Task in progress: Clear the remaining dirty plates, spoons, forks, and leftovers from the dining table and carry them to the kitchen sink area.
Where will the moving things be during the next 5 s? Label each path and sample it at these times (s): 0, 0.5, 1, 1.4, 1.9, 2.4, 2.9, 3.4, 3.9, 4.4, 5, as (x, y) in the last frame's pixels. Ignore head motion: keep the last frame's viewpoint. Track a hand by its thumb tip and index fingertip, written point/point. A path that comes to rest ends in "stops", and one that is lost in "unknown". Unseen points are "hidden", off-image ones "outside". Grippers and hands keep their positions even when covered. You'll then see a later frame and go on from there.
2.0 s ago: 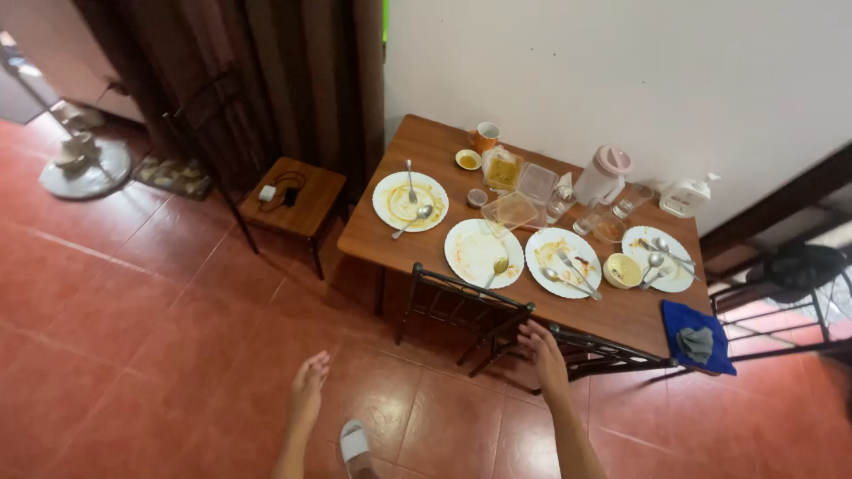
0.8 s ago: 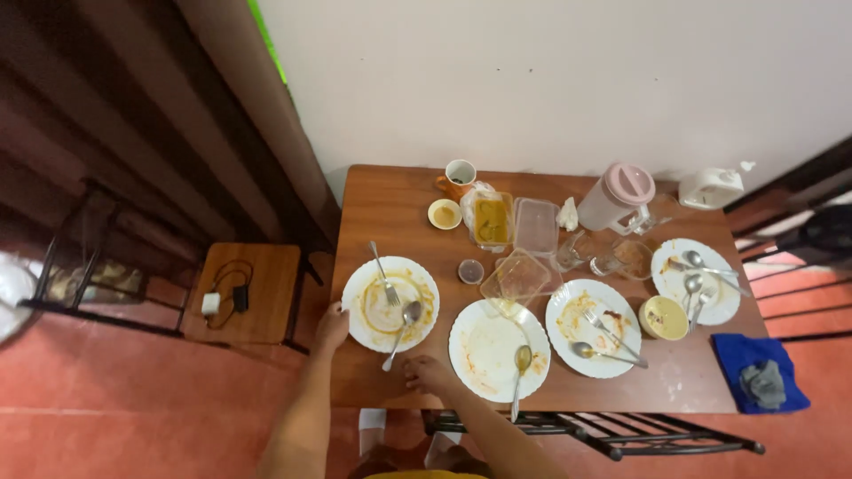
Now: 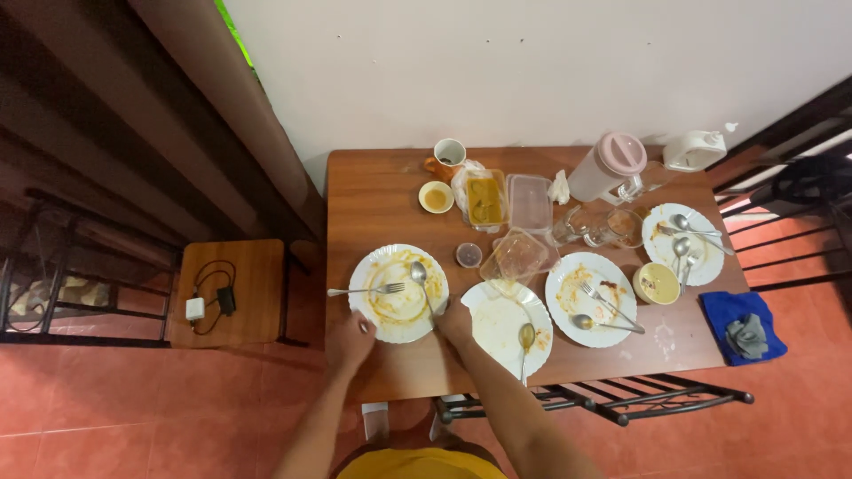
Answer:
metal fork: (369, 290) (385, 297) (388, 311) (396, 309) (398, 310) (386, 314) (383, 315) (368, 312) (371, 303) stops
metal spoon: (425, 289) (429, 294) (436, 300) (442, 307) (411, 315) (397, 318) (392, 320) (378, 316) (379, 305) stops
sauce-coated metal spoon: (524, 350) (524, 350) (524, 350) (524, 350) (524, 350) (524, 350) (551, 362) (504, 338) (397, 314) (403, 322) (403, 322)
left hand: (372, 322)/(366, 320) (347, 311)/(341, 306) (369, 339)/(362, 342) (376, 339)/(374, 344) (388, 344)/(381, 348) (381, 353)/(368, 353) (378, 352)/(366, 351) (371, 346)/(360, 345) (373, 341)/(367, 336) (379, 331)/(378, 331) (375, 350)/(376, 349)
right hand: (435, 311)/(448, 296) (423, 332)/(443, 321) (416, 335)/(423, 355) (426, 345)/(424, 355) (385, 360)/(383, 373) (456, 362)/(465, 368) (523, 398)/(526, 396) (476, 370)/(476, 370) (379, 350)/(387, 344) (415, 348)/(418, 339) (570, 329)/(569, 325)

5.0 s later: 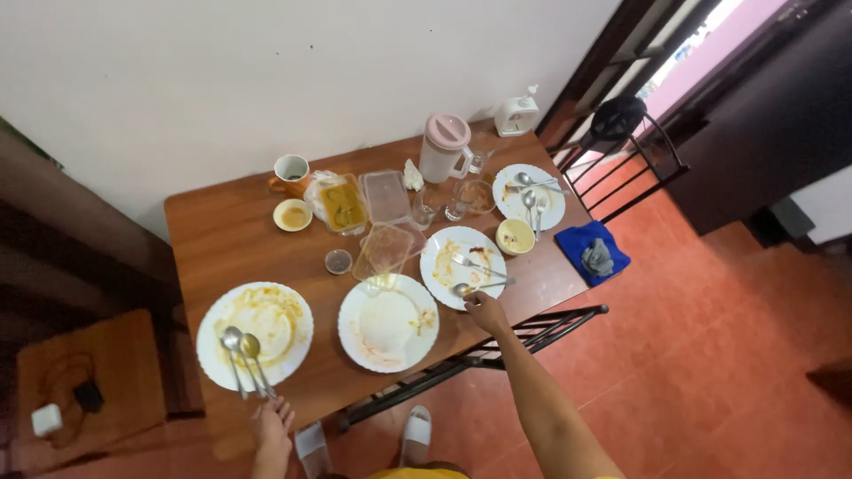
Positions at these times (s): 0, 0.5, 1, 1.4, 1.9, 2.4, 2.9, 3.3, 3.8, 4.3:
metal spoon: (478, 286) (475, 293) (481, 304) (458, 300) (300, 355) (254, 369) (247, 354) (256, 339) (257, 344) (237, 388)
metal fork: (482, 269) (482, 269) (482, 269) (482, 269) (482, 269) (482, 269) (483, 272) (486, 268) (485, 273) (412, 319)
left hand: (271, 392)/(275, 388) (350, 361)/(347, 358) (346, 361)/(339, 352) (343, 360)/(338, 354) (321, 359)/(320, 362) (267, 380)/(261, 382) (261, 375)/(230, 389) (253, 373)/(221, 385) (231, 377)/(238, 380) (222, 386)/(238, 389)
right hand: (466, 304)/(466, 299) (491, 302)/(498, 287) (502, 320)/(505, 315) (469, 322)/(476, 327) (322, 376)/(326, 374) (450, 295)/(452, 293) (507, 284)/(525, 276) (508, 285)/(520, 278) (505, 287)/(509, 288) (432, 327)/(423, 337)

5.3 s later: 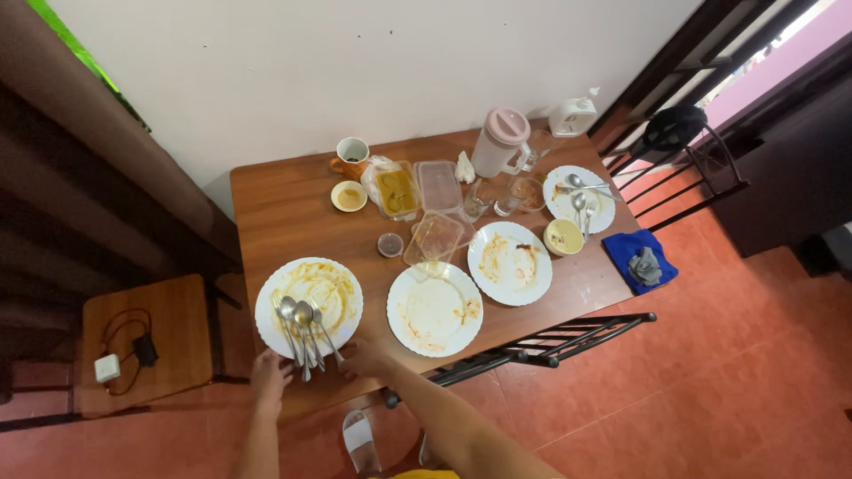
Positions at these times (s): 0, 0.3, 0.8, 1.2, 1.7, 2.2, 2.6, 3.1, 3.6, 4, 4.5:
white plate with yellow sauce smears: (309, 307) (309, 307) (311, 324) (299, 335) (286, 344) (316, 327) (337, 328) (338, 327) (336, 322) (361, 288) (361, 288)
white plate with orange stains: (434, 309) (434, 309) (436, 322) (407, 329) (398, 329) (386, 319) (343, 331) hidden hidden hidden hidden
metal fork: (284, 329) (284, 329) (284, 329) (278, 362) (266, 371) (294, 355) (313, 352) (316, 348) (310, 342) (325, 306) (325, 306)
metal spoon: (292, 325) (292, 325) (292, 325) (288, 355) (274, 365) (303, 346) (323, 347) (325, 343) (318, 339) (317, 309) (317, 309)
metal spoon: (304, 333) (304, 333) (304, 333) (302, 365) (289, 374) (316, 356) (332, 356) (335, 353) (327, 349) (323, 321) (323, 321)
metal fork: (325, 333) (325, 333) (325, 333) (326, 363) (312, 371) (338, 360) (352, 363) (354, 362) (353, 355) (358, 322) (358, 322)
left hand: (273, 349)/(278, 346) (268, 352)/(265, 344) (277, 357)/(271, 352) (269, 371)/(263, 366) (254, 380)/(249, 376) (280, 360)/(274, 355) (300, 357)/(296, 351) (304, 354)/(300, 351) (297, 357)/(286, 349) (299, 335)/(272, 329) (394, 255)/(384, 239)
right hand: (337, 365)/(338, 349) (429, 324)/(430, 316) (472, 325)/(471, 315) (453, 329)/(455, 319) (444, 325)/(447, 314) (423, 318)/(428, 316) (396, 311)/(389, 325) (388, 327)/(391, 321) (377, 329)/(370, 323) (438, 295)/(431, 299) (446, 275)/(441, 271)

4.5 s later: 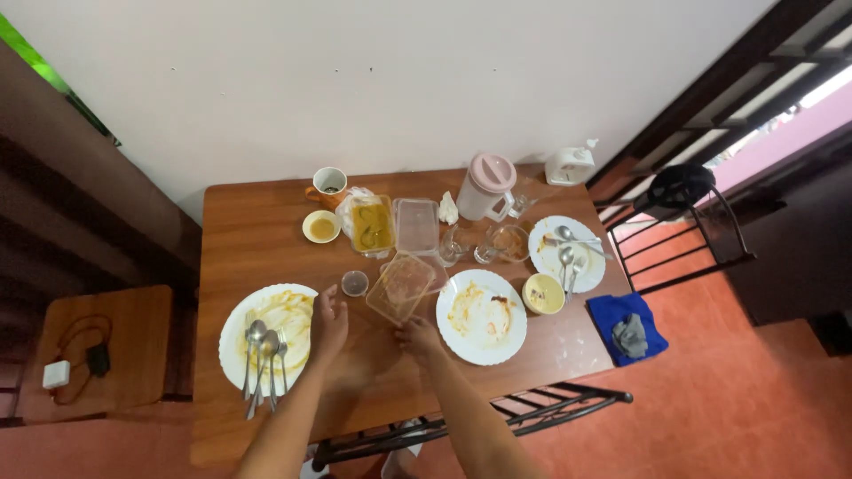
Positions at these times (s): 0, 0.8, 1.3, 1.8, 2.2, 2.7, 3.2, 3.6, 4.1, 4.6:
yellow-tinted plastic lid: (401, 289) (390, 222) (383, 217) (391, 233) (394, 232) (394, 232) (383, 239) (392, 241) (392, 254) (409, 268)
plastic container of yellow curry: (371, 225) (371, 225) (371, 225) (392, 249) (395, 248) (395, 247) (385, 251) (393, 251) (392, 263) (407, 277)
left hand: (343, 302)/(334, 285) (350, 250)/(349, 248) (363, 253)/(371, 253) (381, 258)/(376, 258) (383, 258)/(379, 260) (384, 256)/(381, 258) (367, 260)/(362, 258) (371, 243)/(377, 242) (365, 253)/(368, 266) (382, 262)/(382, 285)
right hand: (406, 319)/(403, 314) (401, 239)/(408, 243) (369, 254)/(381, 250) (386, 272)/(401, 255) (391, 270)/(404, 250) (396, 266)/(407, 249) (411, 245)/(404, 255) (415, 244)/(413, 253) (415, 264)/(405, 269) (443, 242)/(433, 252)

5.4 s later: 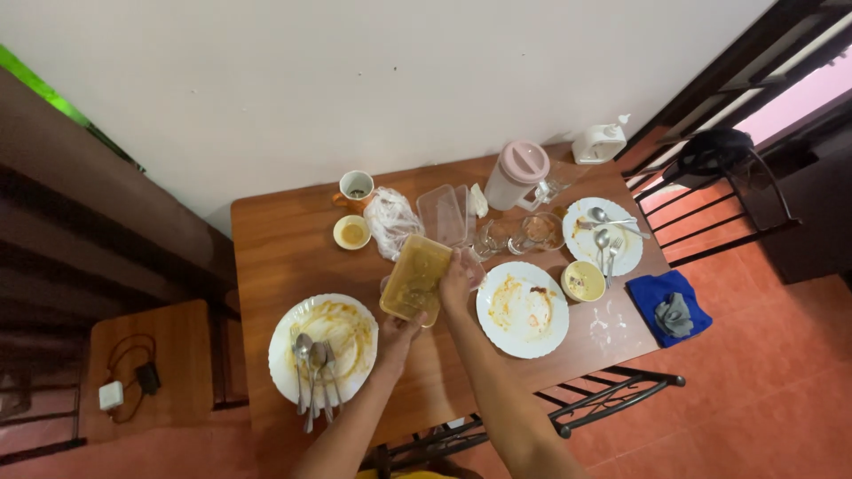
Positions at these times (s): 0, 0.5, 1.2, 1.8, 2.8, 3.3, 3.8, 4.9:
yellow-tinted plastic lid: (417, 278) (391, 286) (373, 329) (362, 334) (367, 339) stops
plastic container of yellow curry: (417, 281) (385, 300) (365, 344) (366, 337) (395, 326) stops
empty clear plastic container: (441, 216) (441, 216) (441, 216) (441, 216) (441, 216) (441, 216) (441, 216) (462, 336)
clear plastic lid: (457, 213) (457, 213) (457, 213) (457, 213) (475, 200) (454, 200) (479, 190) (530, 336)
left hand: (423, 316)/(416, 305) (402, 323)/(395, 313) (354, 389)/(297, 370) (354, 397)/(301, 366) (324, 383)/(284, 363) (338, 342)/(304, 332) (430, 249)/(424, 252) (430, 367)/(425, 371)
right hand: (458, 252)/(444, 263) (423, 264)/(413, 279) (393, 299)/(386, 302) (379, 311)/(383, 305) (468, 211)/(486, 204) (465, 202)/(471, 208) (479, 206)/(483, 207) (533, 360)/(529, 351)

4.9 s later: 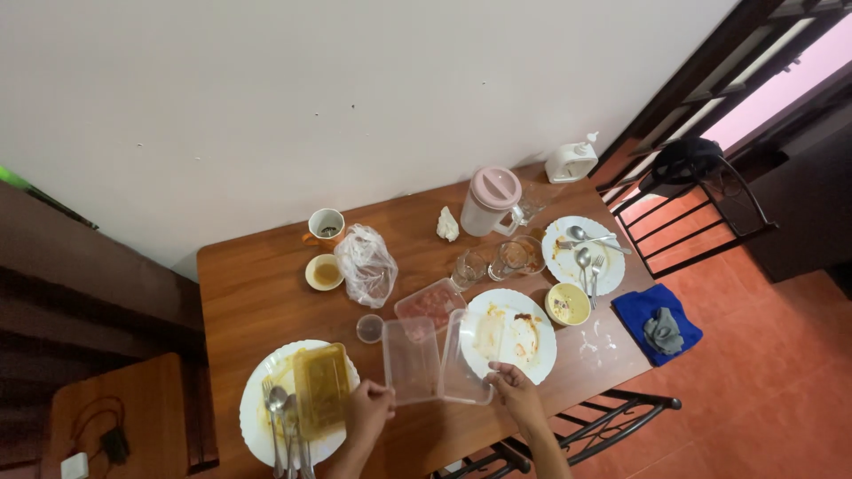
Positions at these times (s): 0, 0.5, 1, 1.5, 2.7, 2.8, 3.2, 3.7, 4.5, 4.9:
empty clear plastic container: (411, 359) (419, 376) stops
clear plastic lid: (470, 357) (454, 394) (438, 385) (432, 349) stops
thin white plastic bag: (366, 265) (366, 265) (378, 247) (400, 239) (415, 245) (420, 236) (424, 224) (414, 194) (424, 204) (439, 236)
crumpled white tissue: (447, 224) (447, 224) (447, 224) (447, 224) (454, 277) (468, 272) (452, 236) (467, 255) (470, 270) (525, 261)
left hand: (391, 391)/(387, 395) (384, 372)/(370, 378) (375, 260)/(365, 249) (398, 271)/(388, 253) (417, 223)/(419, 220) (413, 223)/(421, 219) (425, 220)/(438, 208) (402, 194)/(430, 168) (467, 252)/(479, 186) (439, 280)/(440, 222)
right hand: (493, 373)/(489, 365) (476, 403)/(475, 400) (457, 406)/(457, 401) (427, 282)/(433, 273) (448, 289)/(467, 267) (465, 283)/(474, 267) (448, 249)/(448, 234) (470, 265)/(469, 249) (474, 279)/(474, 256) (533, 266)/(527, 250)

